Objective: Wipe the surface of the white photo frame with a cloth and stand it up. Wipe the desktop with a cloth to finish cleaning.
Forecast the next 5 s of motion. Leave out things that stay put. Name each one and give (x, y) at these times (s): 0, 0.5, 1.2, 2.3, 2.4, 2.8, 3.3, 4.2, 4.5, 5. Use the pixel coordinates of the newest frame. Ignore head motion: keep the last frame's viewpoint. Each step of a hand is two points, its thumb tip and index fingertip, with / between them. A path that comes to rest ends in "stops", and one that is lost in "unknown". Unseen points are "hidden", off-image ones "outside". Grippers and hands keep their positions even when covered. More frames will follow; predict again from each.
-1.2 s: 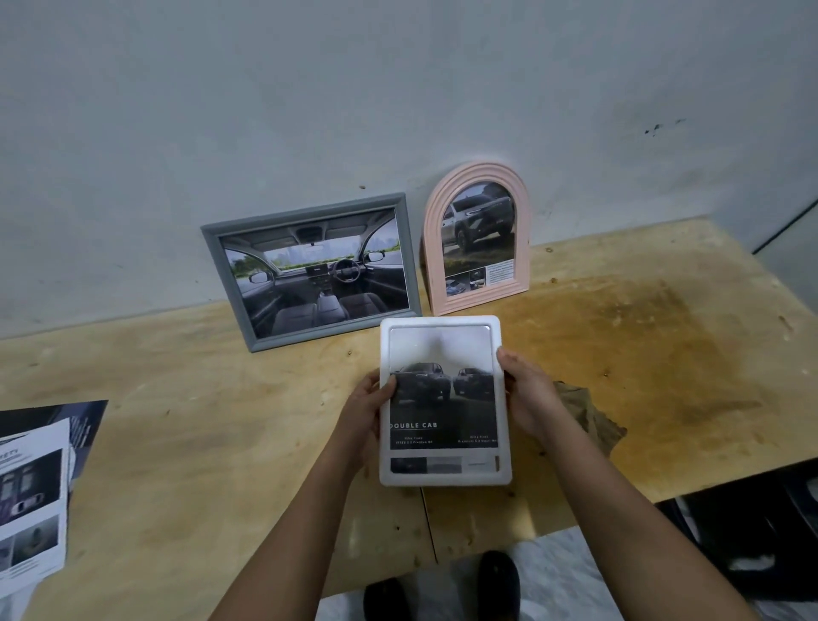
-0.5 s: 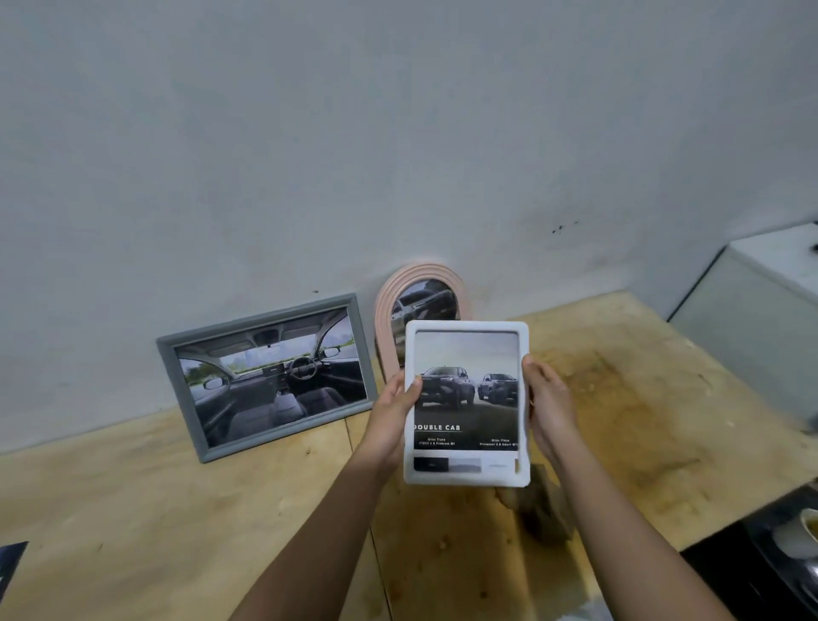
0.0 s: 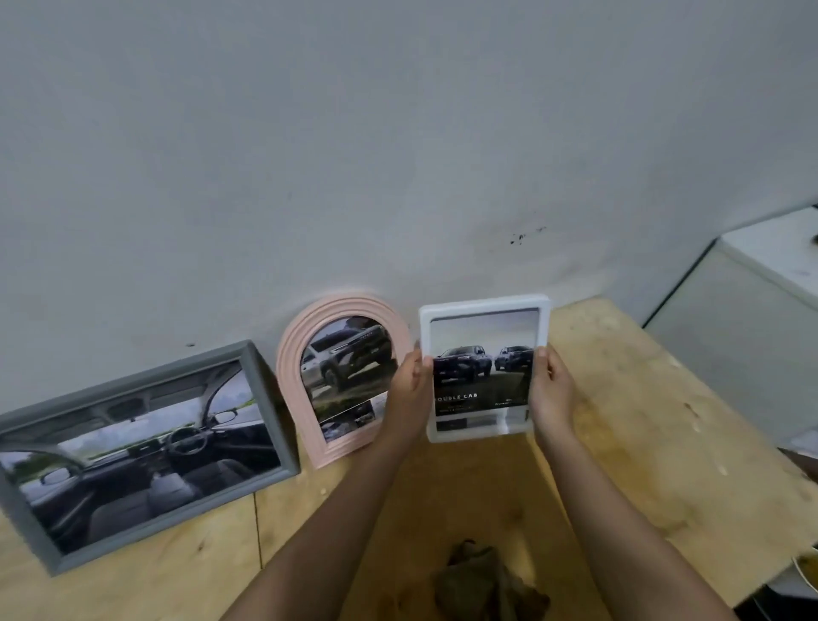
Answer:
white photo frame: (483, 369) (482, 341) (479, 325) (483, 317) stops
brown cloth: (486, 586) (486, 586) (486, 586) (486, 586) (486, 586) (510, 537) outside outside outside outside
left hand: (429, 359)/(437, 355) (449, 352)/(439, 328) (445, 348)/(430, 314) (330, 515)/(322, 483) (266, 567)/(254, 537) outside/(190, 620) outside outside outside outside/(294, 610)
right hand: (540, 347)/(531, 342) (525, 322)/(529, 312) (519, 321)/(528, 307) (467, 500)/(466, 488) (461, 549)/(458, 534) (453, 533)/(480, 500) outside outside outside outside

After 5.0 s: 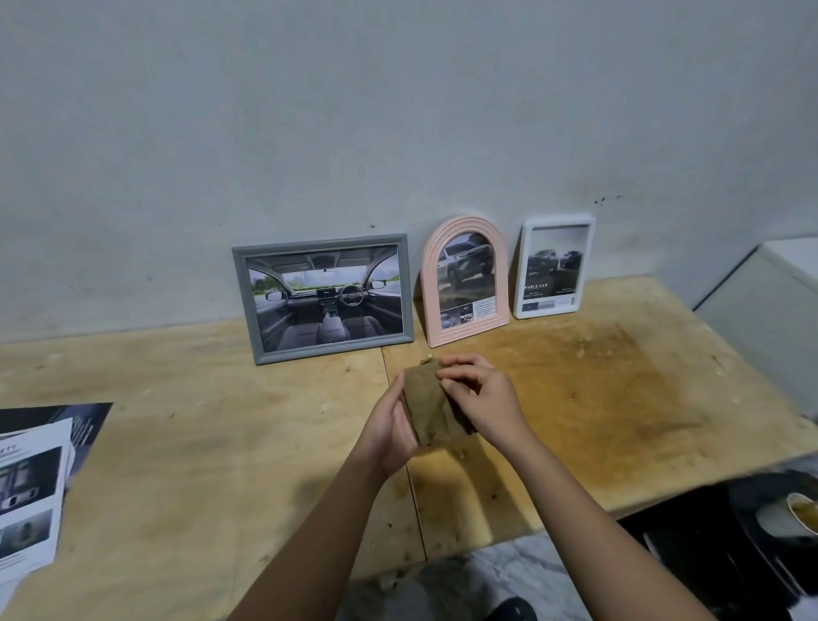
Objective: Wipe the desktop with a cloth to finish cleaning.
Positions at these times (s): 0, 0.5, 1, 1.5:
brown cloth: (433, 403) (433, 386) (441, 393) (444, 456)
left hand: (406, 369)/(440, 374) (425, 352)/(430, 338) (421, 334)/(425, 341) (409, 418)/(409, 424)
right hand: (444, 381)/(434, 376) (446, 375)/(448, 350) (445, 385)/(464, 382) (468, 442)/(470, 433)

